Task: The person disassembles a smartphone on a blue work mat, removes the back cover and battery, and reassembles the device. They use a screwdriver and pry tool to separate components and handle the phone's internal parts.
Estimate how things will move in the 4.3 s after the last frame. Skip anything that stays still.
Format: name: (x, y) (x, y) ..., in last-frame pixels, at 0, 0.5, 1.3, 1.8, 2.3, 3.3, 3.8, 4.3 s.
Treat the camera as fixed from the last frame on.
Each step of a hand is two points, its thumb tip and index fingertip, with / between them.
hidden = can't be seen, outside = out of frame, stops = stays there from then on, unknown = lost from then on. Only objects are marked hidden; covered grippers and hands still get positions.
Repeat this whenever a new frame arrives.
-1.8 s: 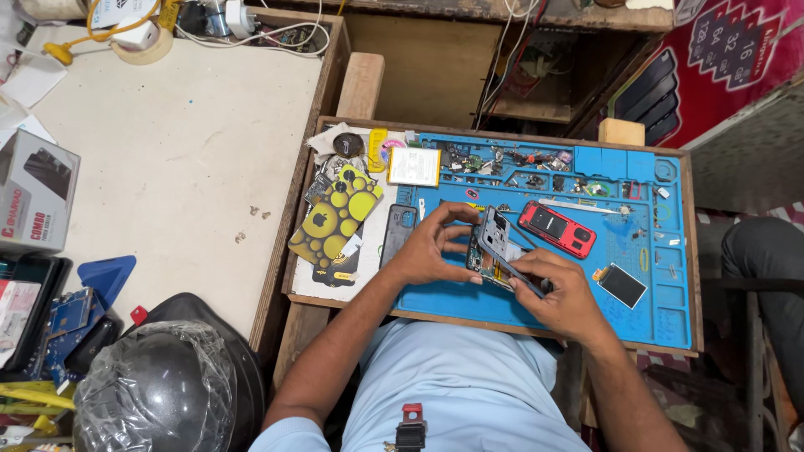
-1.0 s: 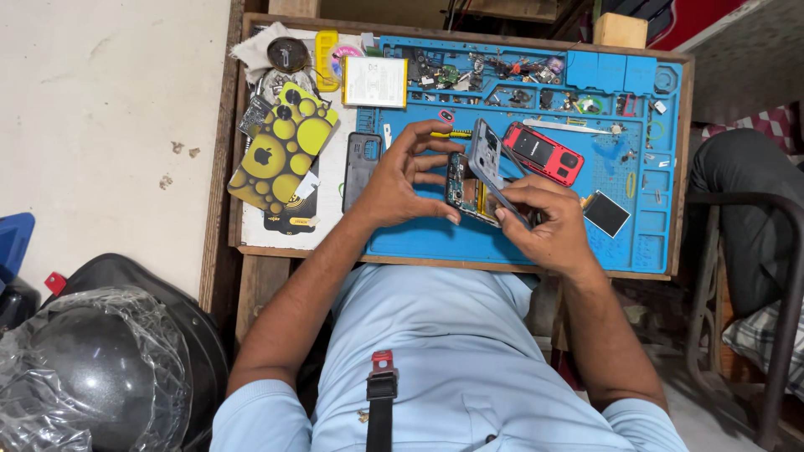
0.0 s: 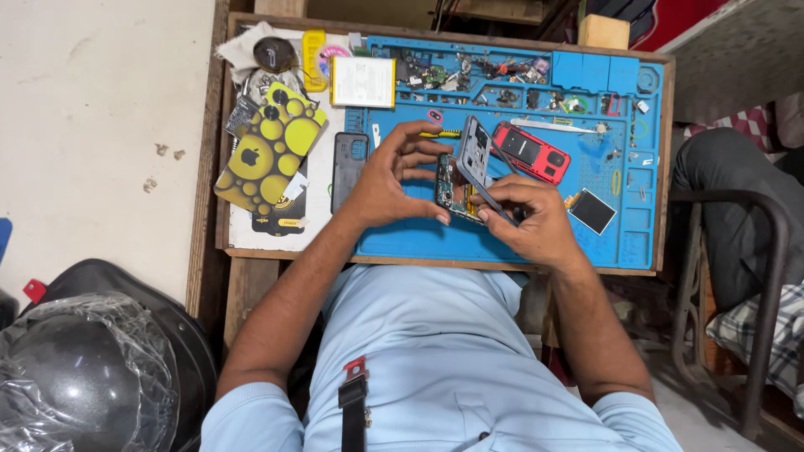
grey phone midframe: (485, 171) (478, 176) (477, 179) (473, 183) (475, 181) (473, 193) (471, 191) (465, 199)
left hand: (445, 221)/(436, 129) (446, 223)/(435, 131) (446, 222)/(435, 134) (446, 224)/(434, 137) (445, 222)/(433, 136) (447, 220)/(435, 140) (440, 214)/(431, 144) (437, 221)/(431, 147)
right hand: (485, 215)/(480, 200) (482, 217)/(478, 203) (480, 218)/(476, 205) (483, 219)/(476, 206) (484, 218)/(480, 204) (468, 229)/(471, 207) (466, 225)/(471, 207) (457, 239)/(467, 210)

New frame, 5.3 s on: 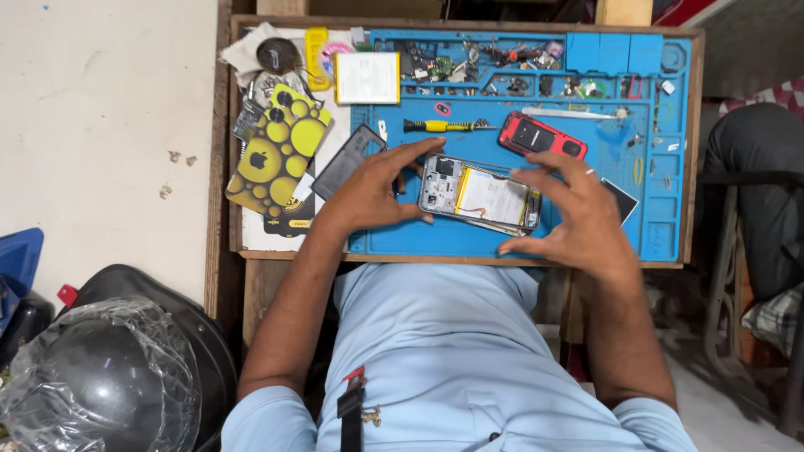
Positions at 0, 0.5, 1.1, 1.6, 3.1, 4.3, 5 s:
opened smartphone with battery: (480, 197) (481, 198) (483, 198) (481, 199) (481, 205) (483, 204) (497, 161)
grey phone midframe: (480, 195) (481, 196) (483, 198) (481, 199) (481, 205) (483, 204) (497, 161)
left hand: (424, 222)/(439, 140) (421, 224)/(442, 148) (421, 222)/(441, 150) (420, 222)/(442, 150) (419, 225)/(433, 159) (420, 215)/(430, 119) (428, 161)/(499, 129)
right hand: (501, 253)/(516, 177) (513, 251)/(533, 164) (516, 246)/(539, 178) (512, 244)/(538, 176) (512, 247)/(529, 183) (504, 240)/(517, 176) (489, 216)/(558, 176)

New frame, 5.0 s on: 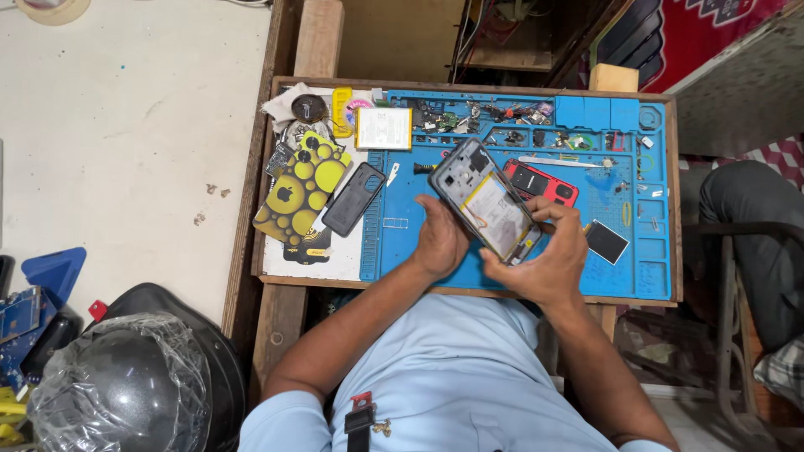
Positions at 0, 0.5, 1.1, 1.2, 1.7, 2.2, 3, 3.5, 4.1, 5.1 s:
opened smartphone with battery: (485, 202) (464, 212) (473, 215) (469, 222) (466, 223) (474, 226) (444, 197) (443, 198) (439, 192) (502, 187)
grey phone midframe: (485, 202) (464, 212) (473, 215) (469, 222) (466, 223) (474, 226) (444, 197) (443, 198) (439, 192) (507, 178)
left hand: (425, 202)/(486, 177) (403, 168)/(483, 172) (418, 162)/(493, 173) (418, 165)/(492, 176) (420, 166)/(488, 182) (455, 190)/(494, 191) (423, 180)/(454, 137) (424, 181)/(451, 137) (418, 178)/(441, 130) (445, 160)/(440, 127)
right hand: (480, 251)/(538, 213) (483, 212)/(507, 153) (480, 190)/(487, 129) (478, 191)/(487, 130) (473, 193)/(483, 151) (484, 186)/(484, 157) (510, 220)/(499, 244) (503, 219)/(494, 238) (487, 228)/(475, 242) (529, 208)/(536, 195)

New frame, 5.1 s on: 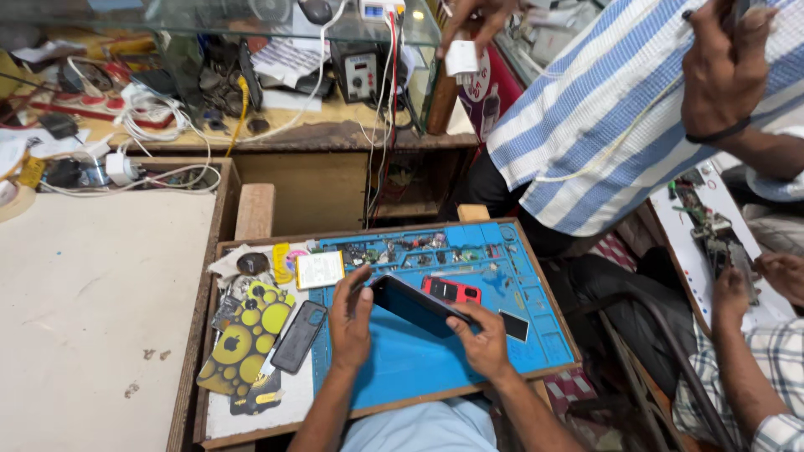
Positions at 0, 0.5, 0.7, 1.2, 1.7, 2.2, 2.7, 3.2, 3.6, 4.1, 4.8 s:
opened smartphone with battery: (422, 308) (416, 317) (412, 320) (405, 323) (402, 325) (402, 326) (401, 326) (403, 322) (404, 319) (412, 318) (413, 318)
grey phone midframe: (425, 300) (418, 310) (413, 312) (407, 315) (404, 315) (404, 315) (403, 316) (404, 312) (406, 310) (412, 308) (412, 305)
left hand: (371, 292)/(363, 268) (384, 305)/(387, 296) (382, 308)/(385, 297) (383, 307)/(382, 300) (380, 308)/(378, 302) (381, 308)/(378, 302) (379, 306)/(375, 305) (372, 305)/(369, 301) (372, 300)/(369, 298) (378, 308)/(379, 295) (383, 310)/(385, 300)

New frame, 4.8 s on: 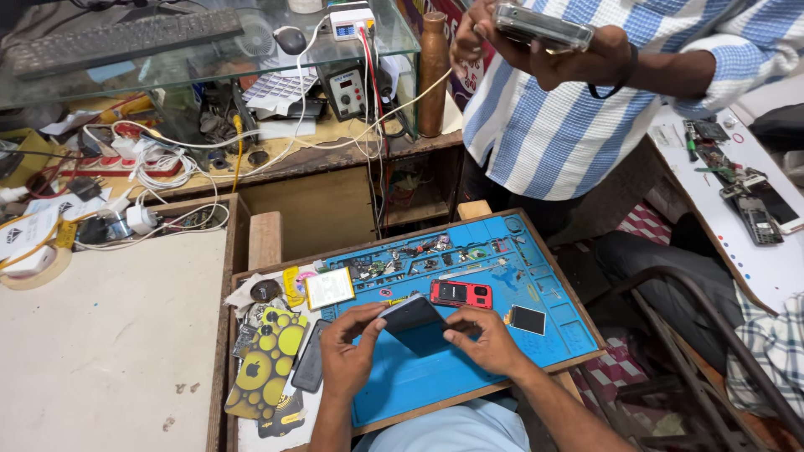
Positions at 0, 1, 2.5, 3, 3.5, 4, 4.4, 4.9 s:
opened smartphone with battery: (416, 324) (447, 338) (435, 338) (429, 344) (429, 348) (431, 346) (430, 341) (431, 338)
grey phone midframe: (413, 311) (447, 329) (435, 331) (427, 338) (426, 341) (428, 338) (428, 333) (430, 331)
left hand: (383, 321)/(384, 311) (431, 350)/(419, 316) (413, 339)/(407, 330) (413, 347)/(403, 341) (411, 348)/(402, 342) (414, 346)/(405, 341) (416, 344)/(406, 337) (418, 341)/(410, 333)
right hand: (446, 334)/(444, 324) (457, 333)/(456, 322) (464, 328)/(463, 320) (450, 344)/(455, 328) (444, 348)/(448, 332) (444, 348)/(450, 329) (444, 346)/(449, 328) (448, 339)/(452, 327)

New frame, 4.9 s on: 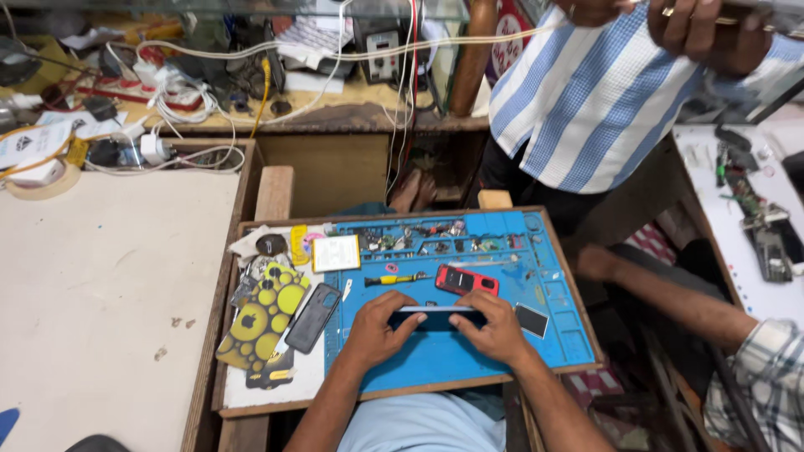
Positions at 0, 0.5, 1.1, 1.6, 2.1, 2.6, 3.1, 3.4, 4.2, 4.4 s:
opened smartphone with battery: (436, 318) (433, 321) (434, 319) (436, 319) (439, 321) (450, 310) (440, 308) (451, 309) (448, 309) (453, 314)
grey phone midframe: (436, 310) (433, 314) (433, 312) (435, 310) (440, 314) (449, 309) (440, 308) (451, 309) (448, 309) (453, 314)
left hand: (423, 318)/(416, 309) (416, 318)/(415, 310) (416, 316)/(413, 308) (417, 316)/(413, 309) (420, 316)/(418, 308) (418, 311)/(418, 301) (412, 317)/(412, 304) (390, 308)/(408, 285) (408, 311)/(423, 297) (404, 311)/(422, 299)
right hand: (453, 321)/(458, 310) (451, 320)/(457, 305) (452, 321)/(456, 304) (452, 321)/(456, 302) (464, 318)/(465, 310) (490, 314)/(489, 301) (478, 324)/(484, 307) (486, 333)/(485, 317) (503, 286)/(491, 281) (506, 293)/(499, 290)

